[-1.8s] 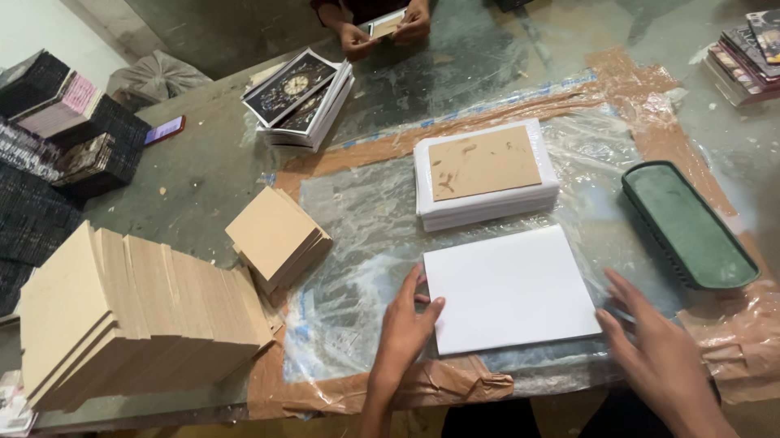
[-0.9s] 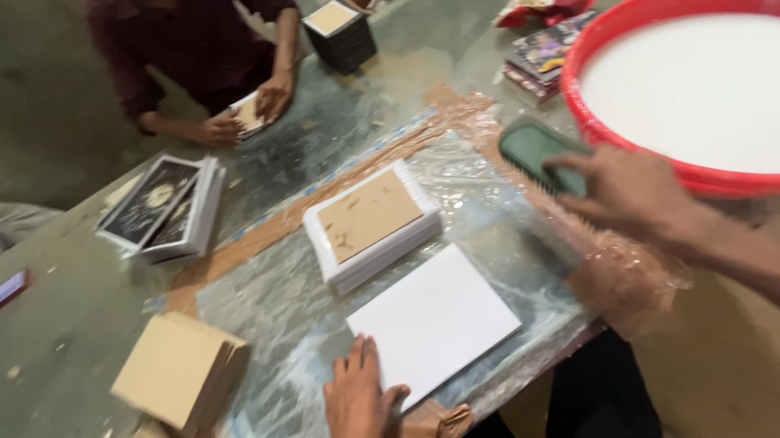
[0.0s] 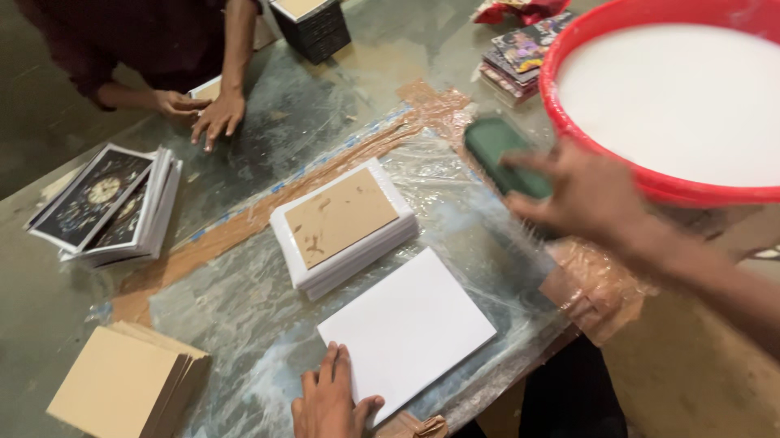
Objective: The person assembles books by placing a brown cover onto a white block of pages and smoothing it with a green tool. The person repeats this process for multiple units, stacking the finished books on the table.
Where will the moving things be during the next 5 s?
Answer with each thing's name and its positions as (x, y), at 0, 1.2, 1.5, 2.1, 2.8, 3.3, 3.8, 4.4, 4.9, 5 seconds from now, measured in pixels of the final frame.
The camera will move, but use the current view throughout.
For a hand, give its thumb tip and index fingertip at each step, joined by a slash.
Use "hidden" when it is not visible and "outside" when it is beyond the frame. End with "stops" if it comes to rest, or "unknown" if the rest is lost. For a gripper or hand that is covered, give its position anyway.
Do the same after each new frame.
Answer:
green brush: (519, 170) (371, 320) (514, 263) (336, 359) (541, 233) stops
brown cardboard cover: (112, 382) (112, 382) (112, 382) (112, 382) (78, 388) (96, 374) (408, 358) (416, 361) (417, 358) (418, 353)
left hand: (378, 403)/(338, 347) (384, 408)/(348, 349) (393, 416)/(366, 373) outside/(432, 407) (118, 377)/(129, 400) (143, 376)/(124, 386) (397, 430)/(396, 396) (390, 395)/(369, 365) (382, 366)/(339, 349) (380, 361)/(339, 346)
right hand: (513, 204)/(508, 160) (381, 365)/(366, 307) (490, 297)/(485, 250) (316, 398)/(330, 355) (484, 360)/(467, 319) (486, 385)/(467, 351) (479, 364)/(472, 333) (470, 353)/(466, 335) (452, 362)/(435, 331) (451, 357)/(436, 330)

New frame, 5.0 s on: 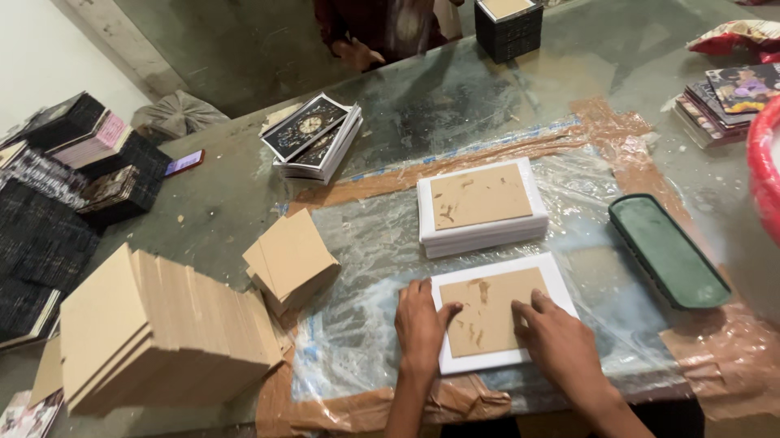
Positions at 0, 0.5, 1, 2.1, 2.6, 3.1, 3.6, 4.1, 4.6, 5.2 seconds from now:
green brush: (668, 252) (668, 252) (668, 252) (668, 252) (668, 252) (668, 252) (655, 272) (480, 315) (506, 316) (589, 292)
brown cardboard cover: (496, 311) (494, 305) (485, 302) (491, 319) (496, 312) (474, 198) (478, 208) stops
brown cardboard cover: (294, 253) (294, 253) (294, 253) (294, 253) (294, 253) (294, 253) (294, 253) (294, 253) (294, 253) (264, 255)
white paper sheet: (501, 311) (501, 311) (496, 303) (496, 317) (503, 309) (479, 198) (481, 209) stops
left hand: (460, 306)/(429, 280) (460, 300)/(429, 274) (444, 292)/(416, 278) (462, 344)/(432, 290) (466, 338)/(438, 294) (445, 215)/(423, 184) (449, 335)/(423, 274) (456, 373)/(442, 300) (617, 418)/(606, 363) (309, 273)/(263, 284)
right hand: (523, 330)/(517, 303) (524, 322)/(525, 309) (528, 317)/(520, 296) (527, 345)/(513, 312) (536, 336)/(530, 292) (632, 354)/(633, 314) (646, 306)/(664, 272) (477, 347)/(490, 292) (478, 355)/(495, 298) unknown

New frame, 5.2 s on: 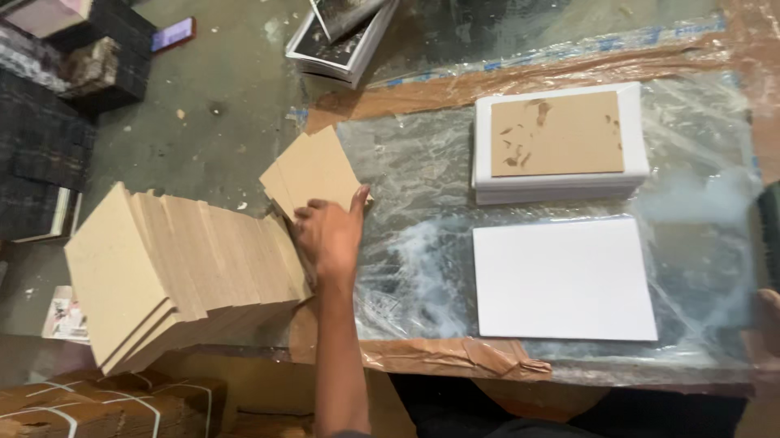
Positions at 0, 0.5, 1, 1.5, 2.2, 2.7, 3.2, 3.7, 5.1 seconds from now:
green brush: (714, 246) outside stops
brown cardboard cover: (312, 176) (331, 173) (583, 271) (578, 266) (577, 266) (575, 268) (572, 269) (573, 271) (569, 250)
white paper sheet: (563, 280) (563, 280) (563, 280) (563, 280) (563, 280) (563, 280) (563, 280) (577, 271) (566, 256)
left hand: (362, 198)/(313, 205) (343, 219)/(326, 203) (538, 318)/(567, 284) (539, 322)/(563, 279) (530, 258)/(496, 229) (529, 258)/(494, 224) (528, 265)/(492, 236) (526, 264)/(496, 236) (519, 278)/(495, 210)

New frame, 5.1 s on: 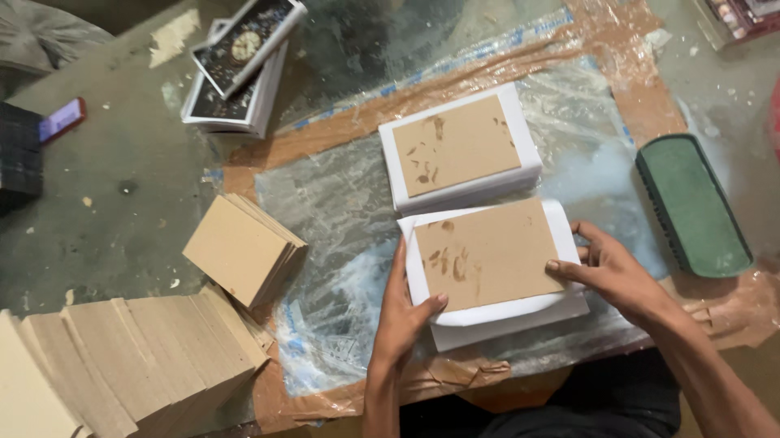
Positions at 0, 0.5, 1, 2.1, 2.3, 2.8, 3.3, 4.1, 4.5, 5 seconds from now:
green brush: (692, 204) (692, 204) (671, 191) (707, 192) (707, 192) (689, 193) (636, 165) (723, 153) (632, 176) (648, 164)
brown cardboard cover: (489, 255) (449, 133) (463, 134) stops
white paper sheet: (489, 260) (449, 135) (465, 137) stops
white paper sheet: (512, 326) (512, 326) (512, 326) (496, 268) stops
left hand: (445, 299)/(410, 235) (418, 171)/(387, 145) (449, 327)/(415, 255) (449, 293)/(413, 246) (446, 291)/(410, 245) (462, 319)/(434, 251) (461, 314)/(431, 249) (462, 313)/(433, 248) stops
right hand: (555, 265)/(551, 235) (502, 136)/(513, 81) (648, 232)/(674, 176) (574, 249)/(593, 205) (572, 248)/(589, 204) (672, 219)/(692, 174) (616, 179)/(645, 143) (688, 150)/(728, 128) (637, 203)/(638, 166) (628, 174)/(656, 148)

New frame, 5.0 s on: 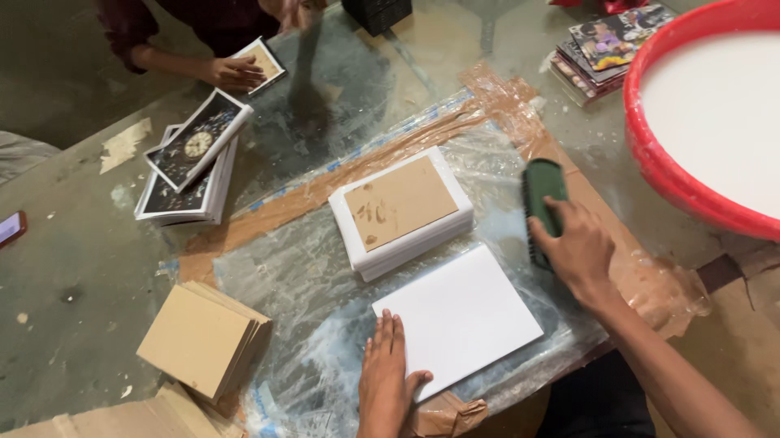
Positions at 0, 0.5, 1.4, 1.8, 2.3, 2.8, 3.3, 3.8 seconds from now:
green brush: (547, 215) (494, 277) (360, 379) (569, 243) (575, 249) stops
brown cardboard cover: (194, 339) (194, 339) (194, 339) (192, 344) (196, 319) (463, 336) (460, 334) (456, 335)
left hand: (429, 376)/(394, 315) (431, 381)/(392, 322) (561, 381)/(534, 341) (238, 334)/(179, 362) (231, 365)/(222, 354) (449, 402)/(448, 360) (412, 340)/(380, 316) (405, 334)/(374, 321)
right hand: (534, 225)/(549, 202) (479, 308)/(483, 249) (359, 401)/(351, 339) (554, 280)/(559, 251) (521, 336)/(512, 300) (515, 346)/(508, 319) (480, 330)/(470, 302) (463, 348)/(452, 317)

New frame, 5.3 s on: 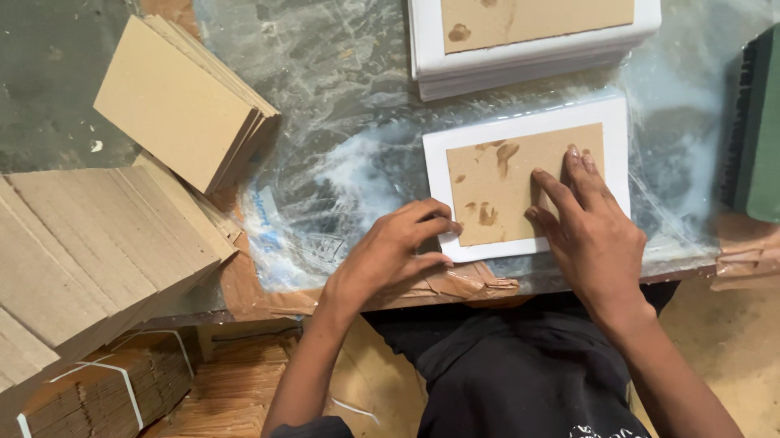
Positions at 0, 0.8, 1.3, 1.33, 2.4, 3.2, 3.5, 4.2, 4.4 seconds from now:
brown cardboard cover: (526, 184) (525, 173) (527, 171) (529, 170) (536, 167) (536, 167) (538, 169) (538, 169) (536, 178)
white paper sheet: (528, 180) (525, 169) (526, 167) (528, 166) (533, 165) (535, 164) (536, 166) (535, 166) (528, 174)
left hand: (450, 266)/(458, 229) (448, 251)/(450, 233) (451, 246)/(448, 232) (451, 245)/(448, 232) (457, 234)/(457, 223) (450, 241)/(454, 226) (454, 250)/(456, 227) (454, 236)/(457, 225) (472, 253)/(452, 230)
right hand: (532, 211)/(542, 172) (529, 200)/(533, 162) (532, 196)/(538, 159) (531, 195)/(537, 157) (539, 191)/(548, 154) (539, 192)/(545, 156) (540, 193)/(547, 157) (544, 192)/(550, 157) (550, 194)/(559, 157)

